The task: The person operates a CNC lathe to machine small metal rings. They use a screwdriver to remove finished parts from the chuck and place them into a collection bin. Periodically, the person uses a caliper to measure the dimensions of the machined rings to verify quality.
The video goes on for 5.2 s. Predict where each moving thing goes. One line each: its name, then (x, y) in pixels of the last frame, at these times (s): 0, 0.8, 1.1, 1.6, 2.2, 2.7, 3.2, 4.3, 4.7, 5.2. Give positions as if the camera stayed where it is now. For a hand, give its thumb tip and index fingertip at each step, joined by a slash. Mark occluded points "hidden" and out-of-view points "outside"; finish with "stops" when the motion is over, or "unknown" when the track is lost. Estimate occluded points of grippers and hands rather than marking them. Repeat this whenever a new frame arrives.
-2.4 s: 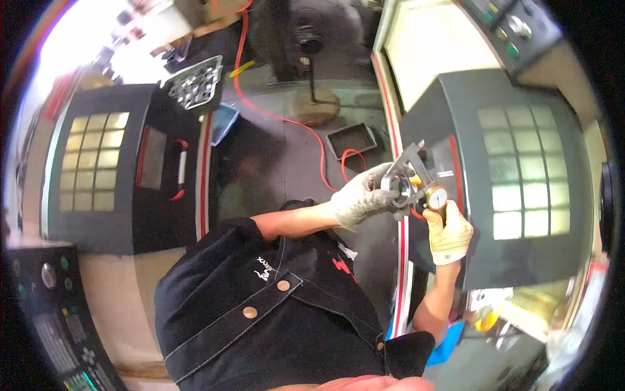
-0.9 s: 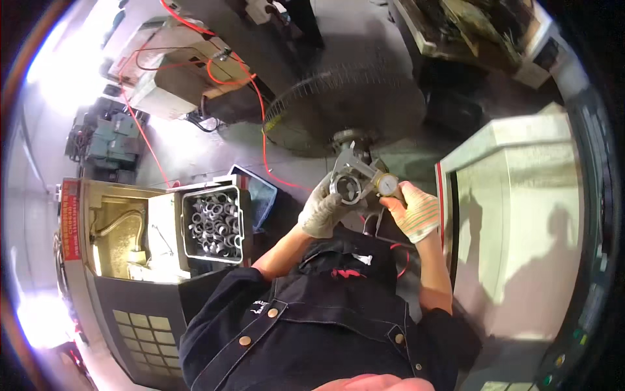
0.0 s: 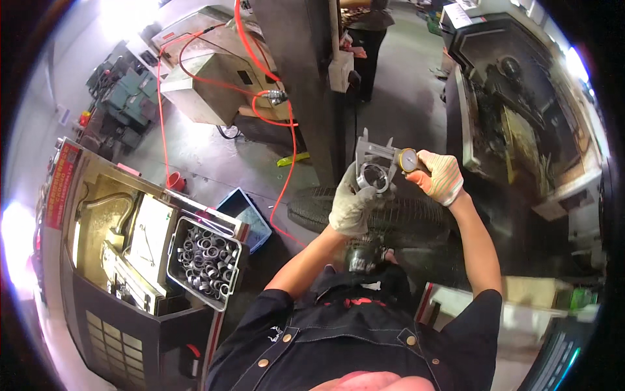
dial caliper: (394, 156) (403, 85) (392, 86) (385, 88) (382, 86) (380, 85) (378, 87) (379, 89) stops
shiny machined metal ring: (373, 177) (399, 91) (393, 92) (388, 93) (384, 91) (381, 91) (379, 92) (378, 95) (377, 99) (378, 100)
left hand: (375, 190)/(374, 160) (398, 92)/(394, 87) (391, 94)/(390, 90) (387, 96)/(386, 92) (385, 93)/(380, 90) (381, 92)/(377, 90) (379, 93)/(376, 92) (377, 96)/(375, 94) (375, 99)/(373, 98) (375, 101)/(375, 100)
right hand: (406, 177)/(420, 164) (414, 95)/(417, 93) (405, 95)/(405, 92) (398, 96)/(397, 91) (395, 94)/(393, 89) (393, 94)/(391, 90) (391, 95)/(390, 93) (392, 98)/(392, 96) (393, 100)/(393, 98) (392, 103)/(394, 101)

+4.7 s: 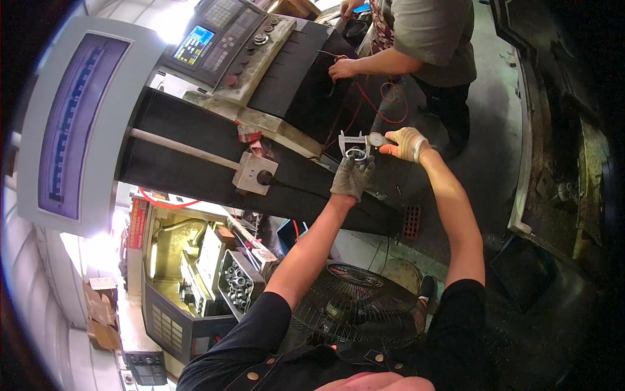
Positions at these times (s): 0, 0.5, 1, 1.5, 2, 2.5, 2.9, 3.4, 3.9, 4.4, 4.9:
dial caliper: (366, 140) (365, 143) (368, 145) (371, 151) (371, 156) (366, 162) (361, 163) (367, 162) (365, 177) (321, 283) (317, 383)
shiny machined metal ring: (356, 154) (355, 158) (357, 160) (358, 165) (357, 172) (352, 178) (350, 177) (353, 178) (343, 200) (262, 307) (291, 380)
left hand: (348, 159)/(355, 152) (347, 161)/(355, 155) (349, 164)/(356, 158) (352, 168)/(358, 162) (351, 173)/(357, 166) (347, 180)/(351, 175) (350, 186)/(352, 181) (347, 181)/(354, 174) (339, 208)/(347, 188) (261, 328)/(268, 287) (285, 387)/(302, 378)
right hand: (382, 150)/(390, 141) (381, 154)/(391, 145) (382, 156)/(392, 147) (385, 163)/(395, 154) (384, 170)/(397, 161) (380, 175)/(392, 167) (376, 177)/(389, 167) (381, 176)/(392, 166) (378, 195)/(394, 183) (311, 294)/(331, 279) (303, 383)/(315, 386)

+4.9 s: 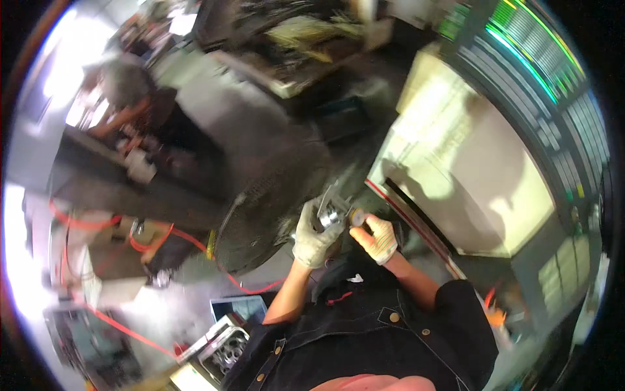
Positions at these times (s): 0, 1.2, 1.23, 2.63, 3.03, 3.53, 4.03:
dial caliper: (348, 208) (489, 375) (489, 376) (529, 345) (531, 334) (532, 336) (540, 333)
shiny machined metal ring: (330, 215) (496, 372) (496, 373) (531, 346) (534, 334) (537, 333) (545, 332)
left hand: (342, 224)/(327, 200) (490, 382)/(500, 369) (490, 383)/(500, 370) (531, 351)/(531, 342) (535, 339)/(534, 330) (536, 340)/(538, 331) (545, 339)/(546, 326)
right hand: (351, 229)/(357, 221) (482, 380)/(485, 380) (482, 381)/(485, 381) (524, 353)/(525, 352) (527, 343)/(526, 344) (528, 343)/(527, 343) (536, 339)/(536, 339)

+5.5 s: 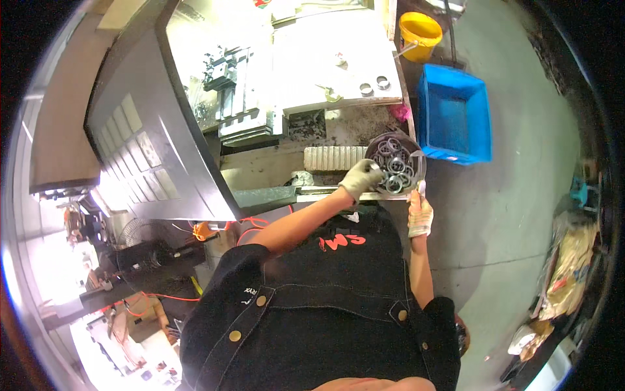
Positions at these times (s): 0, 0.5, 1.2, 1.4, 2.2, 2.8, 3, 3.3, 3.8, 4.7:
dial caliper: (421, 180) (401, 146) (374, 97) (368, 99) (373, 147) (336, 237) (342, 226) (354, 186) hidden hidden
orange air blow gun: (202, 232) (202, 232) (202, 232) (202, 232) (202, 232) (202, 232) (202, 232) (202, 232) (202, 232) (186, 237)
left hand: (382, 177)/(378, 165) (387, 180)/(387, 170) (251, 237)/(242, 234) (217, 234)/(206, 238) (229, 240)/(221, 235) (319, 237)/(322, 212) (333, 240)/(332, 210) (318, 203)/(310, 180) (275, 240)/(273, 235) (197, 230)/(190, 226)
right hand: (411, 193)/(409, 198) (401, 161)/(411, 167) (366, 77)/(364, 80) (361, 84)/(363, 77) (368, 169)/(370, 166) (334, 246)/(338, 258) (337, 237)/(338, 240) (352, 189)/(347, 194) (363, 132)/(365, 131) (327, 156)/(334, 145)

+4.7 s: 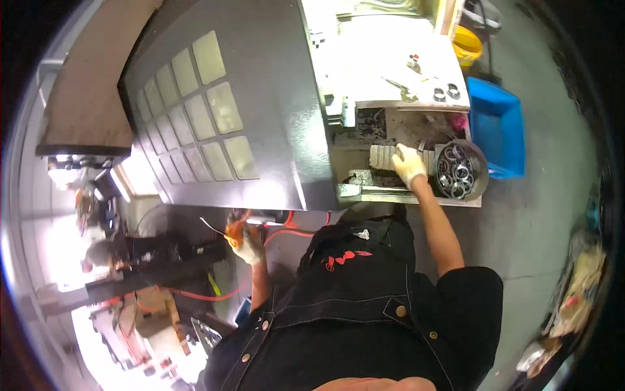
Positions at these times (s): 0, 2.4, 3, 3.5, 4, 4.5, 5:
orange air blow gun: (234, 232) (340, 296) (290, 325) (244, 360) (278, 383) (281, 388) (283, 384)
dull metal ring blank: hidden hidden hidden (209, 333) (212, 337) outside outside
left hand: (248, 224)/(238, 218) (325, 292)/(339, 303) (282, 319)/(286, 325) (240, 356)/(241, 360) (271, 378)/(277, 382) (277, 385)/(283, 388) (280, 382)/(286, 385)
right hand: (396, 156)/(401, 146) (215, 349)/(219, 350) (227, 372)/(231, 372) (212, 336)/(209, 331) (214, 341)/(213, 339) outside outside

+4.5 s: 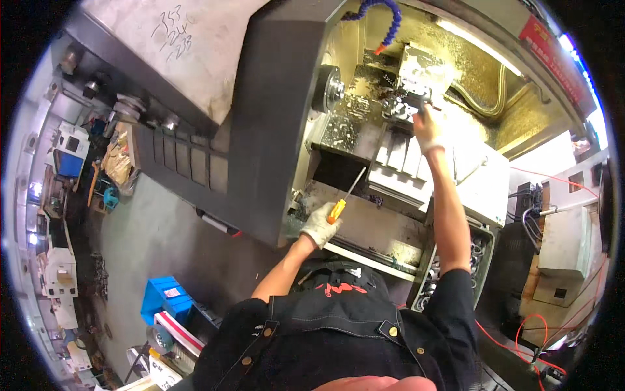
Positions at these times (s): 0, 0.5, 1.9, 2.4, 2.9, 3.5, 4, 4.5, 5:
orange air blow gun: (337, 210) (329, 221) (364, 108) (365, 142) (352, 193) (352, 202) (344, 236) (330, 204) (334, 166)
dull metal ring blank: (426, 106) (382, 89) (419, 190) (409, 192) (445, 128) (416, 69) (361, 140) (356, 148) (367, 108)
left hand: (340, 221)/(336, 208) (332, 229)/(329, 213) (364, 119)/(357, 119) (363, 156)/(357, 152) (352, 201)/(347, 194) (352, 210)/(348, 201) (348, 241)/(347, 226) (332, 214)/(327, 204) (335, 176)/(328, 172)
right hand: (412, 115)/(419, 108) (385, 90)/(387, 89) (412, 194)/(407, 197) (410, 196)/(401, 198) (443, 135)/(448, 130) (410, 79)/(413, 70) (352, 155)/(355, 146) (351, 150)/(352, 152) (358, 108)/(361, 108)

